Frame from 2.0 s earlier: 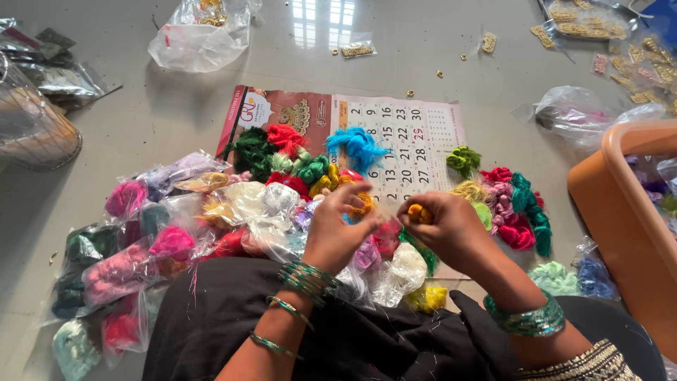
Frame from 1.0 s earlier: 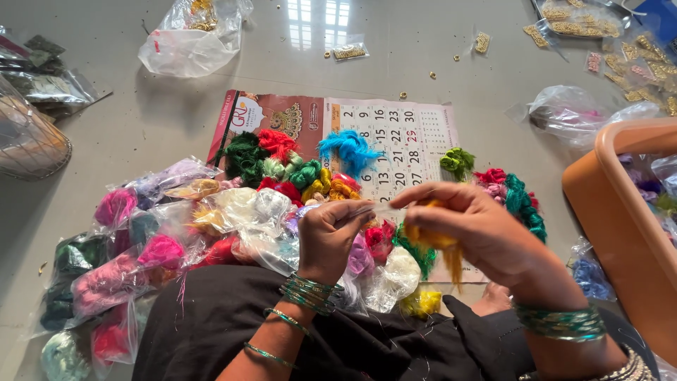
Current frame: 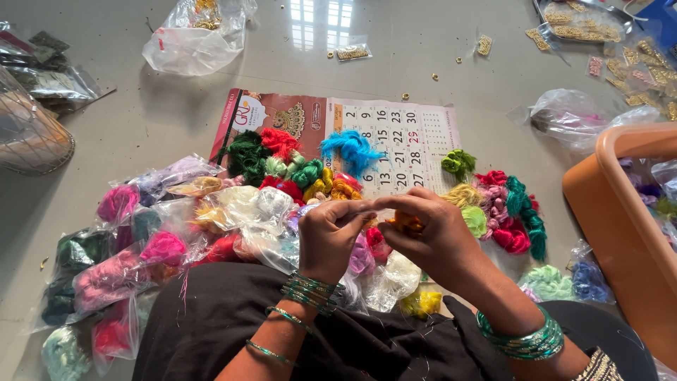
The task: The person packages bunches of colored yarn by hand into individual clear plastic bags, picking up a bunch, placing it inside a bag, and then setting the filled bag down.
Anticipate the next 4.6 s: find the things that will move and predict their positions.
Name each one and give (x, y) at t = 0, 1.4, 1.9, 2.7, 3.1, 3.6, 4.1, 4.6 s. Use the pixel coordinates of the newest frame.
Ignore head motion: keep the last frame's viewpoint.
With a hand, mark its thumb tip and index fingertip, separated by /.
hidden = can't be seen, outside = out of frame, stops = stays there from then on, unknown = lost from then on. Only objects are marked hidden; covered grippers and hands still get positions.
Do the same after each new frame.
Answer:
orange yarn bunch: (406, 223) (413, 228) (374, 219) (382, 217) (379, 215) (375, 219) (371, 224) (377, 219)
small clear plastic bag: (370, 215) (360, 216) (363, 235) (371, 232) (370, 233) (368, 232) (369, 233) (374, 229)
left hand: (371, 211)/(368, 203) (350, 218)/(354, 200) (369, 228)/(368, 207) (370, 228)/(370, 206) (359, 231)/(367, 198) (360, 233)/(367, 202) (365, 234)/(370, 204) (366, 229)/(371, 200)
right hand: (384, 235)/(378, 210) (394, 216)/(388, 202) (382, 207)/(367, 194) (374, 221)/(376, 210) (380, 231)/(376, 208) (374, 238)/(367, 221) (375, 234)/(367, 221) (371, 230)/(377, 211)

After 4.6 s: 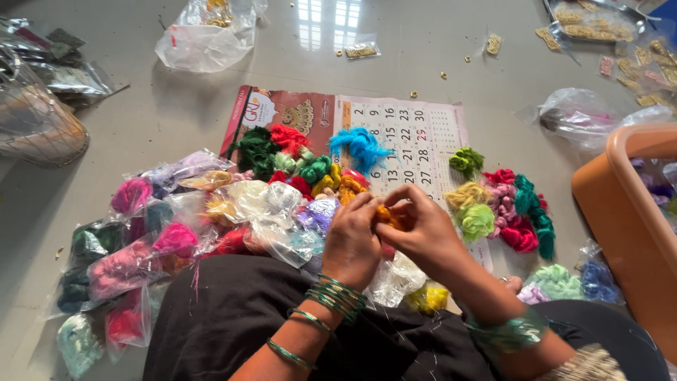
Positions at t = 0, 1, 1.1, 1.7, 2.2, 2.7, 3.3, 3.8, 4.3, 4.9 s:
orange yarn bunch: (385, 216) hidden hidden (369, 227) (372, 231) (394, 199) (369, 207) (378, 202) (360, 212) (383, 211)
small clear plastic bag: (382, 225) hidden hidden (371, 232) (373, 235) (392, 197) (369, 207) (378, 201) (360, 211) (381, 210)
left hand: (373, 225)/(379, 197) (370, 230)/(384, 212) (367, 233)/(379, 213) (361, 231)/(380, 211) (370, 234)/(379, 225) (373, 211)/(373, 191) (390, 225)/(396, 208) (378, 214)/(383, 193) (377, 212)/(391, 192) (377, 219)/(380, 187)
right hand: (378, 226)/(385, 208) (387, 253)/(376, 238) (384, 252)/(376, 246) (389, 253)/(372, 226) (381, 248)/(377, 241) (413, 213)/(402, 212) (384, 244)/(364, 215) (392, 215)/(376, 215) (383, 236)/(367, 213) (387, 231)/(380, 219)

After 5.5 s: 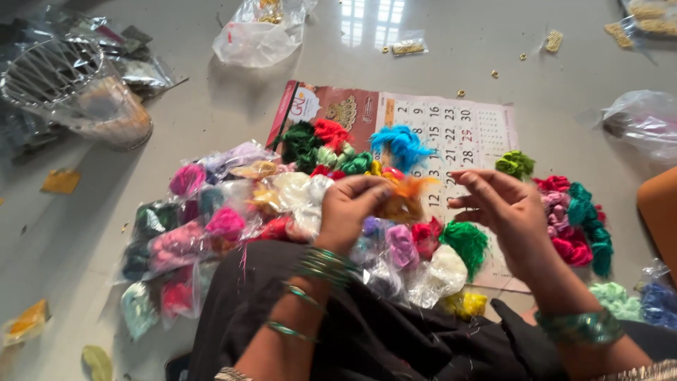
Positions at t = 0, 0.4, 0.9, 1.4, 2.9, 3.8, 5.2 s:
orange yarn bunch: (404, 199) (149, 308) (181, 324) hidden (185, 320) stops
small clear plastic bag: (402, 199) (146, 311) (179, 326) hidden (185, 320) stops
small clear plastic bag: hidden hidden hidden hidden (483, 204) (435, 219) (426, 203)
left hand: (386, 189)/(390, 185) (137, 295)/(146, 293) (170, 322)/(169, 317) (302, 182)/(297, 171) (433, 215)/(434, 212) (430, 214)/(435, 210) (402, 193)/(412, 179)
right hand: (472, 181)/(456, 177) (470, 187)/(460, 179) (476, 191)/(468, 181) (556, 188)/(547, 179) (504, 222)/(507, 221) (446, 212)/(449, 213) (458, 222)/(437, 216)

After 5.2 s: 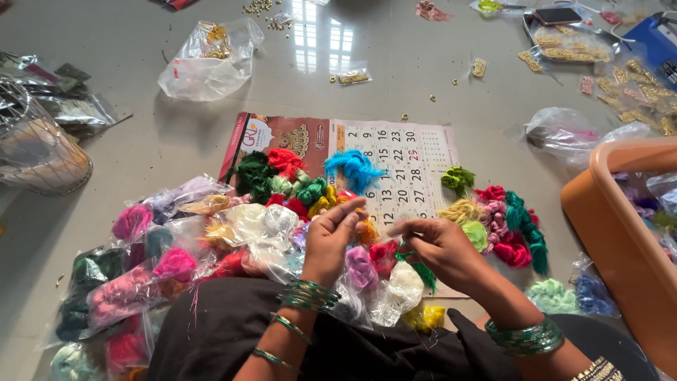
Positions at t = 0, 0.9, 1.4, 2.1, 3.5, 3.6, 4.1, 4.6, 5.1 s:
olive green yarn bunch: (457, 179) (457, 179) (457, 179) (419, 197) (430, 228) (427, 231) (408, 224) (454, 212) (438, 219)
small clear plastic bag: (379, 224) (381, 252) (362, 228) (361, 221) (382, 237) (383, 239) (380, 244) (376, 242) (364, 223)
left hand: (356, 217)/(365, 202) (399, 286)/(404, 246) (384, 242)/(382, 218) (390, 237)/(380, 203) (399, 256)/(403, 227) (400, 259)/(402, 229) (396, 263)/(398, 233) (385, 234)/(389, 234) (382, 224)/(371, 226)
right hand: (410, 240)/(390, 235) (391, 272)/(381, 280) (483, 168)/(472, 173) (421, 204)/(414, 196) (421, 239)/(408, 228) (417, 244)/(405, 233) (413, 230)/(401, 208) (448, 195)/(439, 191) (412, 213)/(404, 217)

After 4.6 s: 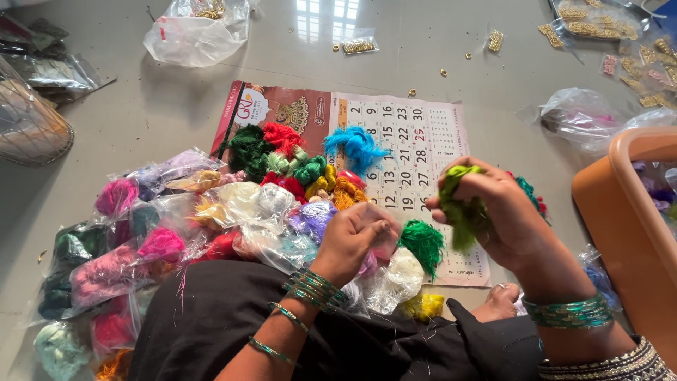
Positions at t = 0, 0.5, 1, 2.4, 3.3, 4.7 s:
olive green yarn bunch: (462, 203) (444, 209) (429, 198) (381, 213) (361, 228) hidden
small clear plastic bag: (376, 231) (363, 211) (377, 199) (364, 223) (363, 233) (381, 241)
left hand: (385, 222)/(389, 222) (383, 212)/(371, 214) (388, 211)/(362, 178) (366, 220)/(367, 204) (369, 225)/(371, 212) (368, 240)/(379, 215)
right hand: (457, 184)/(447, 179) (416, 202)/(407, 206) (405, 200)/(413, 197) (374, 218)/(381, 192) (375, 232)/(371, 211) (380, 257)/(372, 236)

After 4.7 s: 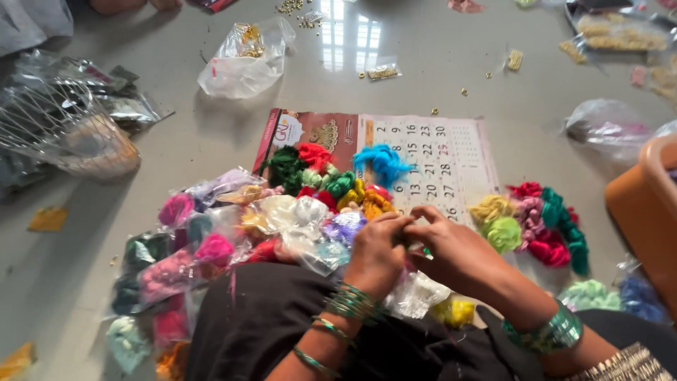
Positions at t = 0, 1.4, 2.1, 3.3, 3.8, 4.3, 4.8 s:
bagged lilac yarn: hidden hidden (564, 298) (486, 250) stops
white yarn bunch: (428, 288) (428, 288) (428, 288) (428, 288) (428, 288) (435, 250) (443, 263)
bagged yellow yarn: (453, 311) (453, 311) (453, 311) (453, 311) (462, 298) (462, 294) (463, 290)
left hand: (398, 245)/(408, 222) outside/(153, 372) (413, 190)/(417, 183) (398, 203)/(400, 202) (398, 204)/(399, 204) (401, 217)/(398, 215) (403, 231)/(407, 229)
right hand: (410, 260)/(401, 240) (534, 211)/(520, 204) (541, 294)/(587, 301) (506, 239)/(504, 245) (458, 295)/(466, 291) (447, 293)/(413, 273) (450, 274)/(442, 271)

